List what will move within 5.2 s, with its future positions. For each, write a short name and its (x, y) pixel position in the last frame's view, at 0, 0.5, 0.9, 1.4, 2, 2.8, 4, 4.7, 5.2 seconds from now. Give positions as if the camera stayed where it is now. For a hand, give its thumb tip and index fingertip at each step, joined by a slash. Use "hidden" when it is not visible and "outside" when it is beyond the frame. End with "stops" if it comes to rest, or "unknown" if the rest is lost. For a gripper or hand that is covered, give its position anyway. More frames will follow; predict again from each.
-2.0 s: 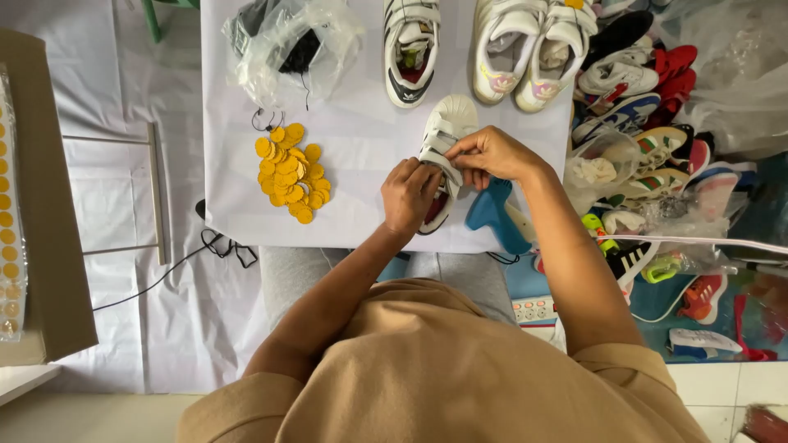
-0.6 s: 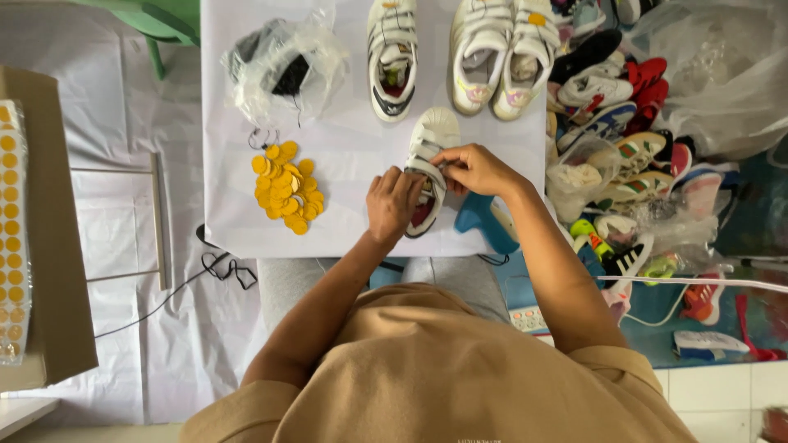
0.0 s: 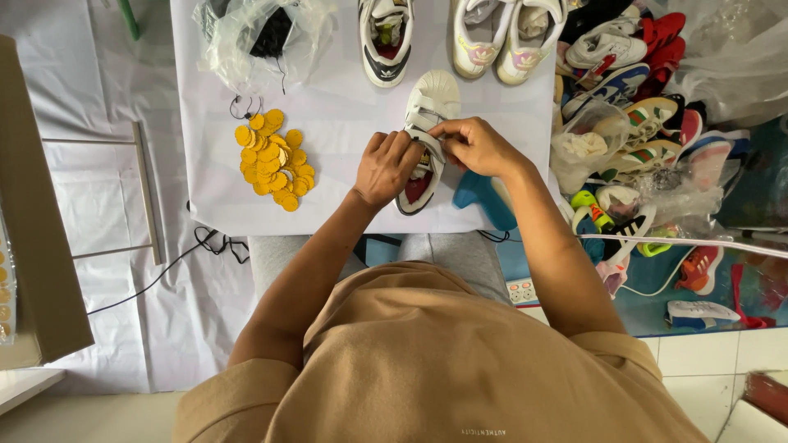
yellow round tag with black string: hidden hidden hidden hidden hidden (419, 158) (409, 144) (410, 149) hidden
left hand: (422, 149)/(414, 154) (419, 149)/(412, 154) (421, 143)/(408, 148) (418, 141)/(416, 135) (419, 144)/(415, 130) (413, 148)/(408, 126) (393, 137)/(398, 121) (404, 149)/(413, 139) (419, 152)/(422, 146)
right hand: (448, 142)/(428, 143) (443, 150)/(423, 145) (438, 146)/(425, 137) (433, 147)/(423, 138) (431, 137)/(423, 136) (437, 132)/(431, 136) (452, 124)/(436, 116) (429, 136)/(435, 125) (419, 143)/(431, 137)

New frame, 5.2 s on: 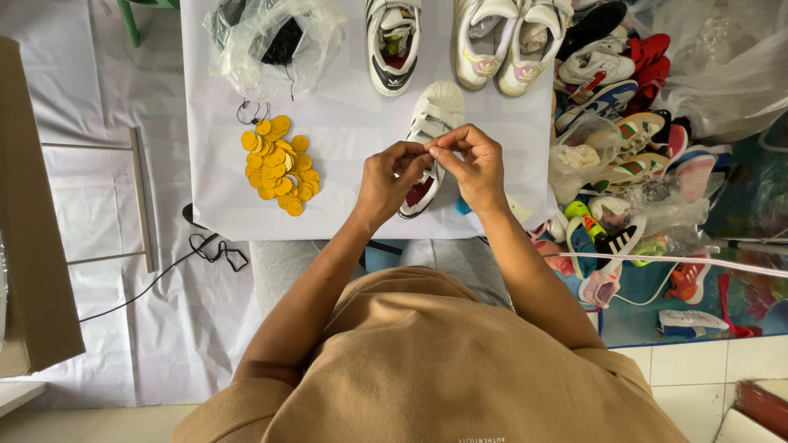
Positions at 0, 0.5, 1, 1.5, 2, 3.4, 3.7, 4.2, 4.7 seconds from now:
left hand: (427, 159)/(429, 153) (426, 154)/(431, 154) (419, 155)/(425, 160) (406, 153)/(409, 137) (411, 153)/(412, 147) (417, 161)/(419, 152) (412, 152)/(413, 148) stops
right hand: (428, 150)/(439, 144) (427, 149)/(438, 147) (423, 158)/(419, 149) (434, 149)/(433, 146) (428, 152)/(429, 149) stops

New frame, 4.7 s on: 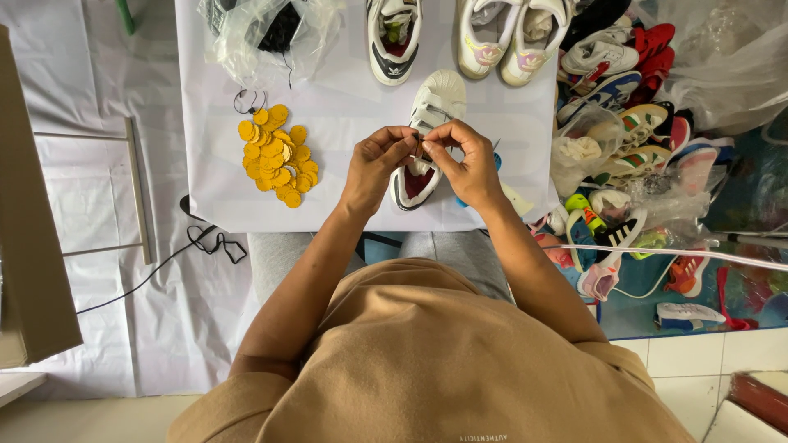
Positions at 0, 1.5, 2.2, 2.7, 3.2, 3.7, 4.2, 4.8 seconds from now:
left hand: (415, 138)/(419, 135) (408, 138)/(415, 129) (405, 136)/(410, 135) (408, 133)/(414, 131) (415, 141)/(418, 133) (413, 154)/(415, 146) (407, 165)/(400, 136) (350, 193)/(358, 189)
right hand: (425, 142)/(425, 140) (426, 144)/(426, 141) (423, 146)/(424, 145) (422, 143)/(423, 142) (426, 145)/(424, 145) (423, 154)/(422, 149) (424, 158)/(436, 132) (391, 217)/(412, 180)

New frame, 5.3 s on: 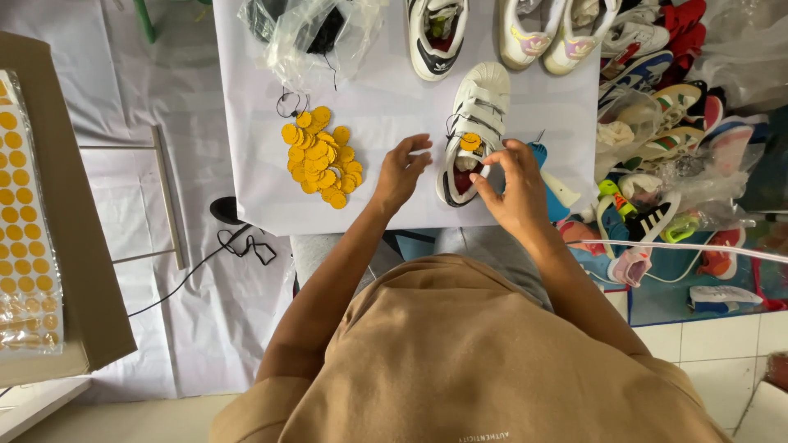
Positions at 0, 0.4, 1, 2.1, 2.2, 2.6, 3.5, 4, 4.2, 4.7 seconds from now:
left hand: (427, 156)/(428, 138) (445, 147)/(448, 142) (458, 162)/(453, 152) (453, 160)/(453, 153) (452, 160)/(452, 153) (448, 157)/(451, 151) stops
right hand: (474, 177)/(490, 165) (471, 167)/(483, 156) (478, 149)/(467, 144) (470, 145)/(466, 141) (470, 145)/(466, 140) (467, 150)/(466, 151) (461, 160)/(467, 160) stops

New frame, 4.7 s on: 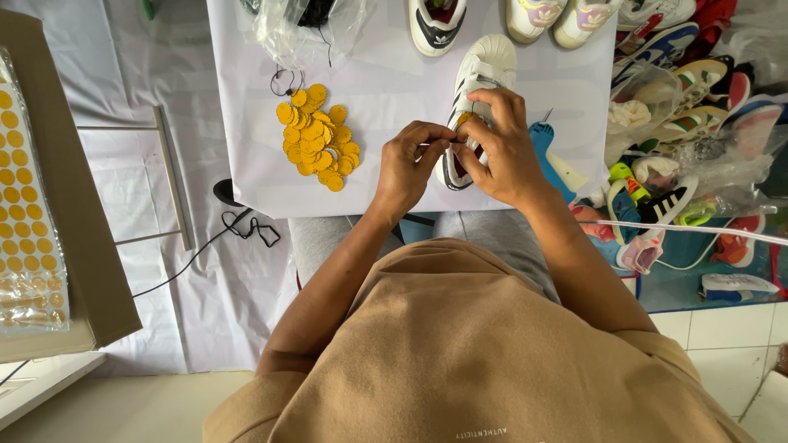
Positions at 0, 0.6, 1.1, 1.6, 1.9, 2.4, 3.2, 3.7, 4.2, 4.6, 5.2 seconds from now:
white sneaker with black stripes: (475, 108) (475, 108) (483, 104) (499, 101) (495, 15) outside outside (493, 28) stops
white sneaker with black stripes: (437, 14) (437, 14) (437, 14) outside outside outside outside (435, 21) stops
yellow round tag with black string: (465, 121) outside stops
left hand: (444, 141)/(453, 136) (400, 144)/(407, 132) (432, 80)/(436, 27) (436, 57)/(417, 45) (429, 67)/(408, 54) (436, 66)/(417, 51) (428, 75)/(404, 16) (427, 188)/(422, 150) (403, 219)/(402, 187) (401, 213)/(400, 188) (327, 54)/(287, 23)
right hand: (460, 144)/(466, 141) (487, 164)/(507, 143) (443, 207)/(460, 171) (484, 187)/(508, 181) (469, 116)/(498, 109) (459, 49)/(487, 33) (459, 52)/(477, 7) (428, 162)/(440, 122) (431, 170)/(440, 138) (449, 195)/(448, 169) (457, 197)/(457, 180)

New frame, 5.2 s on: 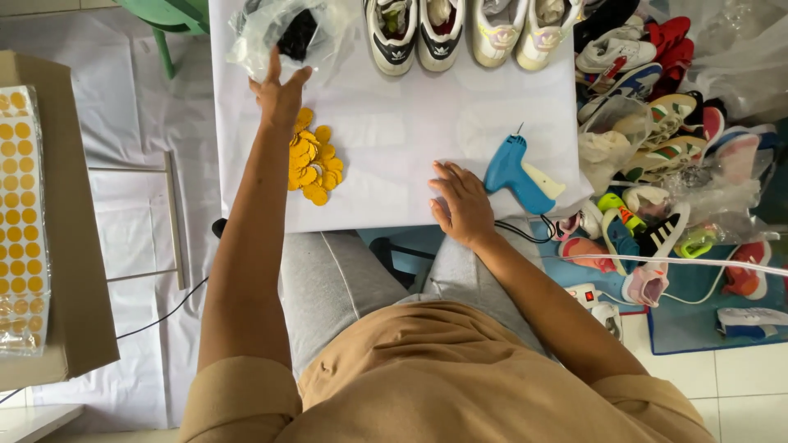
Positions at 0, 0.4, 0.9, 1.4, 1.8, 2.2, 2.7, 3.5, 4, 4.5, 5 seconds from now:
clear plastic bag of black strings: (291, 34) (245, 57) (253, 56) (253, 56) (253, 56) (253, 56) (253, 56) (285, 69) (344, 104) (345, 105) (413, 153)
blue tagging gun: (518, 176) (518, 176) (518, 176) (515, 173) (535, 158) (533, 146) stops
left hand: (306, 71)/(273, 48) (258, 82)/(206, 68) (405, 195)/(388, 154) (416, 207)/(412, 183) (417, 209)/(413, 185) (418, 208)/(415, 184) (269, 106)/(198, 105) (245, 64)/(227, 50) (327, 154)/(278, 97) (320, 115)/(282, 84) (392, 148)/(388, 139)
right hand: (432, 200)/(431, 184) (430, 197)/(429, 183) (428, 198)/(431, 185) (508, 196)/(533, 170) (534, 182)/(550, 158) (531, 168)/(564, 141) (437, 218)/(433, 217) (435, 206)/(432, 208) (434, 207)/(432, 208) (435, 207)/(432, 209) (416, 172)/(407, 151)

